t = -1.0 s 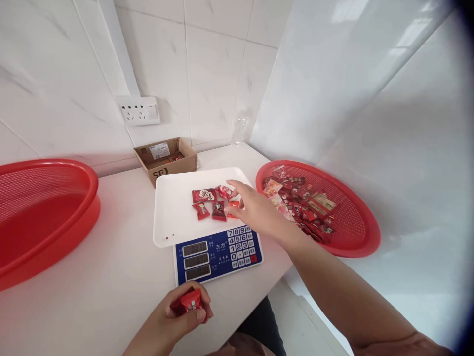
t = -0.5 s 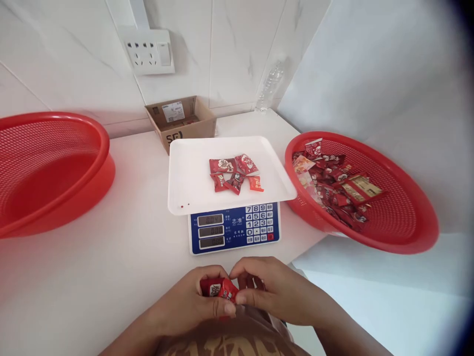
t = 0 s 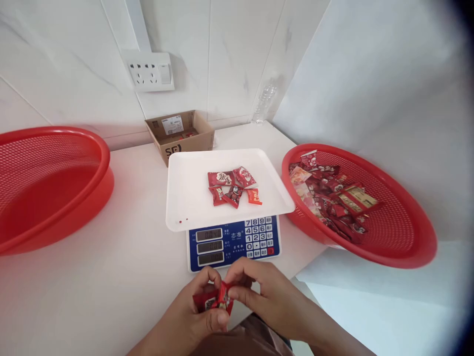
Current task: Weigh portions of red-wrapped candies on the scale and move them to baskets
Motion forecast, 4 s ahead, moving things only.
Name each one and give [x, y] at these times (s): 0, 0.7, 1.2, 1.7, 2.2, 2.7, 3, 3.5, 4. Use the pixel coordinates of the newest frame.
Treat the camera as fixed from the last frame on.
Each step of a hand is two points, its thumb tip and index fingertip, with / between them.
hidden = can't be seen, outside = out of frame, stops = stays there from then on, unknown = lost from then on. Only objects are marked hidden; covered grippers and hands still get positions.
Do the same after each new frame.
red packet with white label: [207, 300] [224, 296] [278, 246] [320, 208] [318, 212] [315, 215] [314, 216] [313, 217] [309, 216]
small bright red candy: [224, 297] [245, 209] [245, 209] [245, 209] [245, 209] [245, 209] [245, 209] [245, 209] hidden
small orange candy: [253, 196] [253, 196] [253, 196] [253, 196] [253, 196] [253, 196] [253, 196] [253, 196] [263, 188]
red packet with white emblem: [221, 179] [221, 179] [221, 179] [221, 179] [190, 170] [156, 160] [134, 153] [133, 173] [133, 173]
red plastic basket: [41, 186] [41, 186] [41, 186] [15, 201] [48, 203] stops
right hand: [231, 286]/[228, 286] [235, 304]/[218, 263] unknown

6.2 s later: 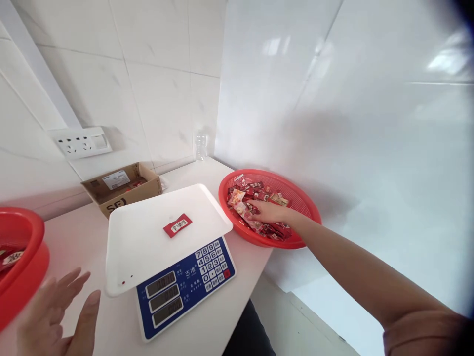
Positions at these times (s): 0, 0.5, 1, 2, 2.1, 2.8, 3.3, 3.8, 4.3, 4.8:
long pink floral packet: hidden hidden [259, 184] [135, 233] [132, 233] [113, 232] [71, 233] [68, 236] [71, 234] [73, 234]
dark red packet with white lettering: hidden hidden hidden [152, 243] [150, 244] [170, 226] [188, 237] [179, 238] [179, 229] hidden
red packet with black character: hidden hidden hidden hidden hidden [134, 240] [103, 239] [102, 239] [105, 238] [108, 238]
small red candy: hidden hidden hidden hidden hidden hidden hidden [105, 273] [105, 273] [145, 245]
right hand: [250, 218]/[245, 200] [250, 223]/[250, 213] [254, 187]/[254, 185] [141, 243]/[137, 224] [144, 241]/[139, 223] [168, 223]/[171, 216] [192, 227]/[189, 223] [172, 230]/[162, 216] [180, 232]/[170, 224] [163, 247]/[153, 246]

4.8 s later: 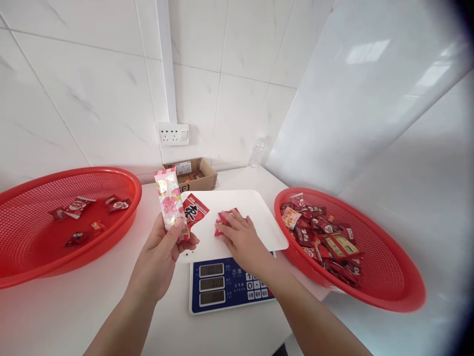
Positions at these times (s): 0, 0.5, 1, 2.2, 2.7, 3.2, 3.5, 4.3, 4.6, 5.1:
long pink floral packet: [170, 200] [200, 210] [222, 234] [222, 221] stops
red packet with black character: [193, 212] [228, 229] [241, 239] stops
small red candy: hidden hidden hidden hidden hidden [308, 227] [229, 240] [219, 247] stops
left hand: [182, 217]/[185, 213] [202, 228]/[202, 225] [214, 243]/[216, 240] unknown
right hand: [222, 235]/[212, 231] [238, 220]/[235, 223] [247, 228]/[246, 205] [322, 253]/[320, 243] [315, 248]/[318, 251] [305, 235]/[297, 220] [231, 245]/[220, 227] [311, 262]/[308, 250] stops

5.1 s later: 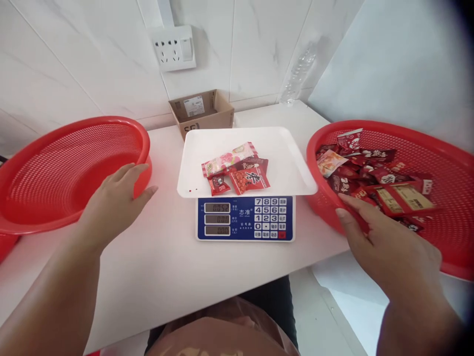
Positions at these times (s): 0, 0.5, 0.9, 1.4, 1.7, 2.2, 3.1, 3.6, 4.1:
long pink floral packet: [229, 159] [235, 160] [225, 146] [211, 126] [98, 125] [124, 157] stops
red packet with black character: [249, 178] [249, 178] [249, 178] [249, 178] [249, 178] [249, 178] [258, 162] [186, 173] [103, 186]
small red candy: [219, 184] [219, 184] [214, 171] [208, 155] [104, 161] [105, 163] stops
left hand: [154, 183]/[147, 165] [237, 187]/[231, 150] [241, 180]/[240, 152] [215, 148]/[212, 117] [119, 142]/[94, 113] [138, 141]/[125, 121] [261, 167]/[259, 159] unknown

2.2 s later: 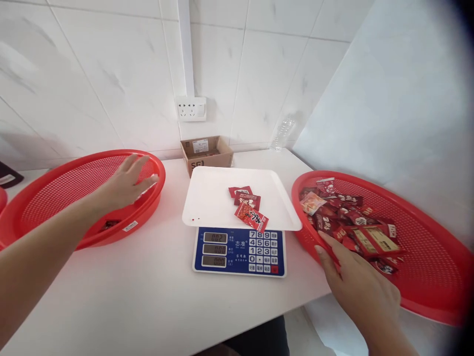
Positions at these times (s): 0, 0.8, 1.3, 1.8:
red packet with black character: [252, 217] [255, 198] [192, 203] [122, 208]
left hand: [159, 174]/[150, 156] [256, 203]/[255, 195] unknown

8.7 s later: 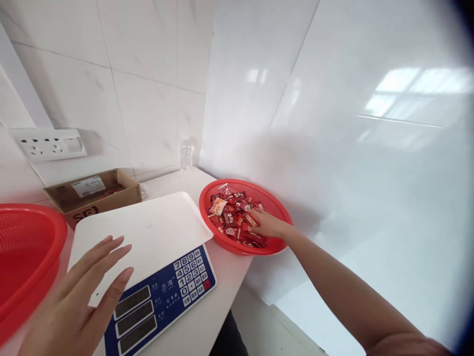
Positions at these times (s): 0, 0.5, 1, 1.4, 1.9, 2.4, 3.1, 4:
large red snack packet: hidden hidden [224, 199] [113, 271] [29, 271] [49, 267] [73, 264] [165, 242]
red and white packet: hidden hidden [244, 202] [164, 245] [163, 240] [159, 236] [155, 232] [139, 235]
small red packet with dark center: hidden hidden hidden [130, 311] [166, 228] [133, 252] [128, 251] [128, 251]
right hand: [248, 233]/[245, 210] [249, 234]/[239, 221] [226, 210]/[223, 208] [129, 271]/[122, 264] [164, 235]/[158, 214] [142, 239]/[138, 218] [157, 232]/[150, 227] [171, 249]/[164, 236]

